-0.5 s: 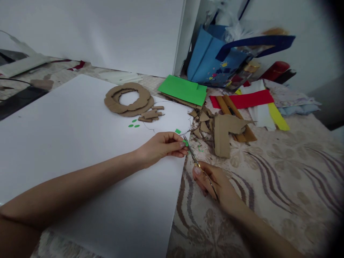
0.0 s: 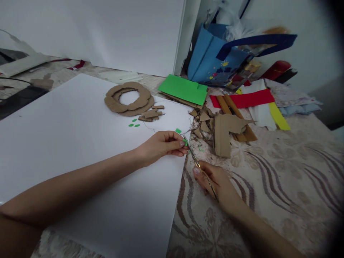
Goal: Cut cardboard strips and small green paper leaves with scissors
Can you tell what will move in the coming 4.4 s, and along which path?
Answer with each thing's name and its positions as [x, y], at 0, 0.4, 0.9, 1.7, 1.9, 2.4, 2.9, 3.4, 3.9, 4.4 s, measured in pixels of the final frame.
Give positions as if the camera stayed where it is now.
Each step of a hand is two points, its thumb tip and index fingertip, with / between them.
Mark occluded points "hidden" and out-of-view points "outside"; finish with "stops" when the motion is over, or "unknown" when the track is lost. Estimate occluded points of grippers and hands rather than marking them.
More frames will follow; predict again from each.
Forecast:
small green paper piece: [185, 142] [185, 142] [184, 144] [183, 146] [182, 147] [182, 146] [181, 147] [184, 142] [185, 138] [186, 137]
left hand: [186, 143]/[184, 144] [185, 143]/[183, 144] [184, 145]/[182, 144] [185, 148]/[182, 147] [185, 149]/[181, 148] [184, 149]/[181, 149] [183, 150]/[181, 150] [186, 143]/[181, 143] [186, 139]/[182, 141] [187, 138]/[184, 141]
right hand: [190, 169]/[202, 181] [191, 170]/[202, 181] [191, 171]/[204, 181] [193, 171]/[204, 186] [191, 173]/[205, 185] [193, 174]/[208, 183] [192, 173]/[207, 182] [196, 164]/[200, 180] [193, 167]/[196, 181] [191, 165]/[196, 180]

